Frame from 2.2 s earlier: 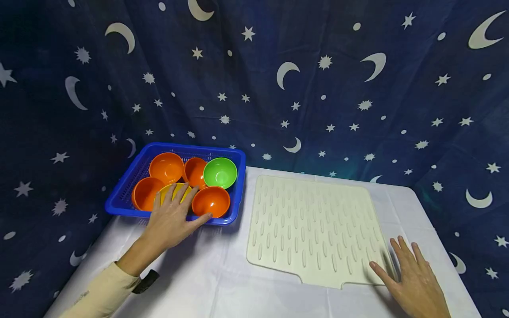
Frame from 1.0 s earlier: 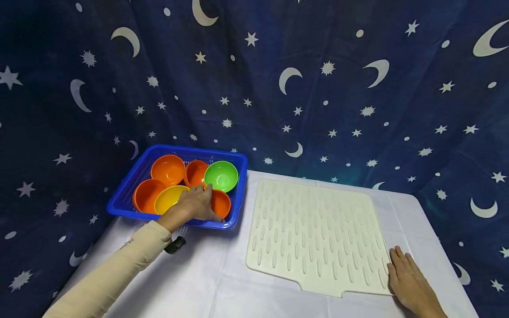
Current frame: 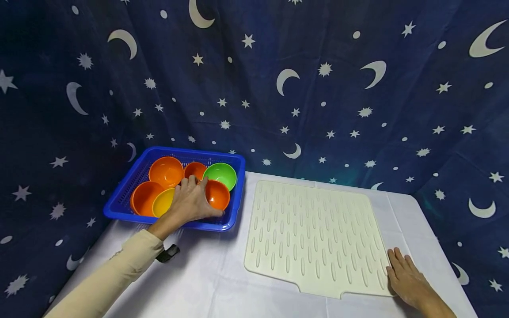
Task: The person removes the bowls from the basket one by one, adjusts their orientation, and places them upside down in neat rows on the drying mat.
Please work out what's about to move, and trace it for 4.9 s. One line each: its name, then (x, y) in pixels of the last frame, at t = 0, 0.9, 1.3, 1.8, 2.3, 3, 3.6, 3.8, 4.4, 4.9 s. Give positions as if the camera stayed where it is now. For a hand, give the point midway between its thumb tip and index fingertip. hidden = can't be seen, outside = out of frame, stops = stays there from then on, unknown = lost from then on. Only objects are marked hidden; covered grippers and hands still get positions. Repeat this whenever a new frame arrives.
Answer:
orange bowl: (214, 196) (232, 193) (242, 195) (257, 201) (271, 207) (282, 214) (297, 212) (303, 210) (310, 208) (322, 206)
left hand: (216, 196) (234, 192) (245, 193) (260, 200) (274, 208) (287, 214) (302, 210) (307, 208) (318, 205) (328, 207)
right hand: (394, 260) (394, 260) (394, 260) (395, 259) (394, 260) (395, 259) (395, 260) (395, 260) (394, 256) (339, 229)

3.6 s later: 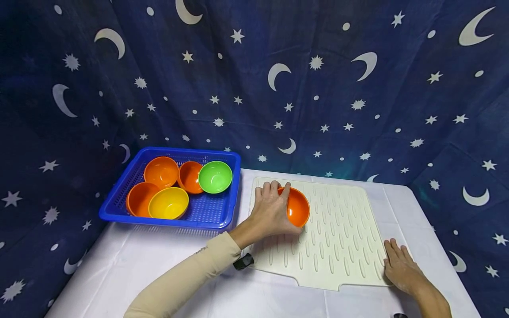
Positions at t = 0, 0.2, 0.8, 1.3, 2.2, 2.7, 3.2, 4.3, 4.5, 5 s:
orange bowl: (293, 208) (298, 205) (306, 203) (317, 200) (324, 199) (330, 202) (336, 202) (346, 199) (347, 200) (350, 201)
left hand: (298, 206) (302, 203) (314, 200) (324, 202) (326, 200) (330, 203) (332, 202) (336, 199) (339, 201) (344, 209)
right hand: (391, 251) (391, 251) (390, 248) (335, 223) (334, 211) (343, 209) (352, 209) (366, 204) stops

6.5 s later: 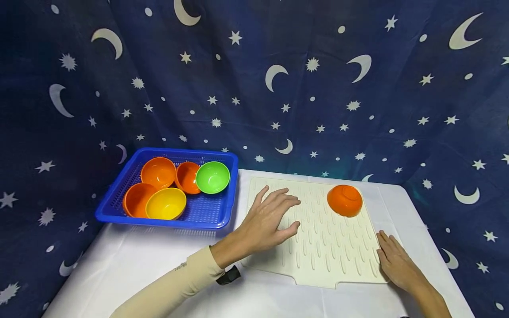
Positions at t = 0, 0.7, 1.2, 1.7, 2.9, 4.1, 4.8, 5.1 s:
yellow bowl: (165, 204) (165, 204) (165, 204) (165, 204) (168, 200) (178, 191) (201, 195) (213, 197)
left hand: (301, 213) (251, 221) (221, 211) (178, 194) (169, 202) (176, 192) (201, 195) (212, 198)

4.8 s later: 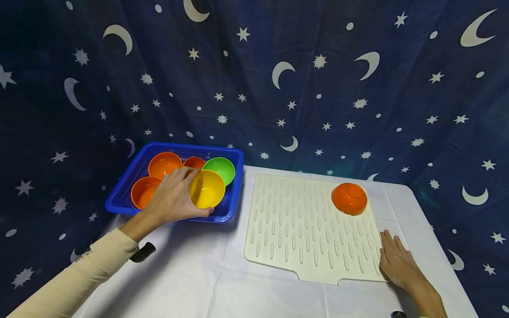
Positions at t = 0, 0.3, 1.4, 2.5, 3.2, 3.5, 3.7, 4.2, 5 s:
yellow bowl: (207, 190) (218, 192) (258, 208) (284, 226) (295, 198) (296, 196) (296, 195) (303, 193) (310, 193)
left hand: (207, 190) (218, 193) (259, 208) (284, 229) (292, 214) (293, 213) (291, 212) (297, 207) (300, 198)
right hand: (386, 241) (385, 240) (364, 233) (294, 222) (305, 207) (307, 205) (307, 204) (312, 200) (323, 199)

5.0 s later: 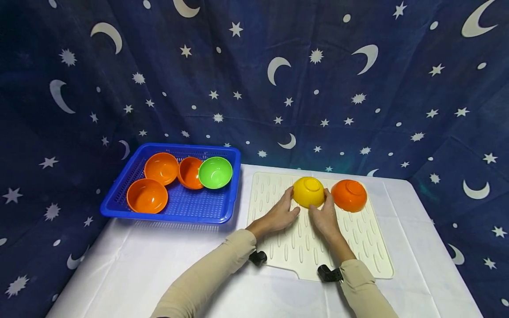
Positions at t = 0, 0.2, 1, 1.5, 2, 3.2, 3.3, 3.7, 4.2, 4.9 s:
left hand: (299, 197) (299, 200) (305, 208) (302, 205) (291, 204) (223, 188) (216, 186) (194, 185) (165, 178) (145, 188)
right hand: (322, 197) (323, 199) (322, 201) (328, 206) (347, 221) (396, 238) (394, 238) (387, 237) stops

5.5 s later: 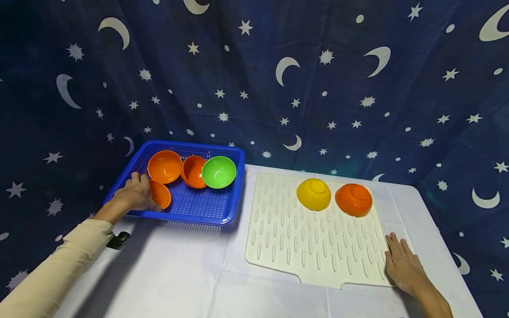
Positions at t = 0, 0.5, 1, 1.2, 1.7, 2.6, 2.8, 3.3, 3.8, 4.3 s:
orange bowl: (156, 195) (155, 191) (160, 186) (164, 186) (173, 186) (190, 190) (196, 191) (214, 191) (224, 192) (235, 195)
left hand: (152, 197) (152, 192) (157, 185) (161, 185) (171, 186) (191, 189) (195, 190) (214, 191) (224, 191) (234, 195)

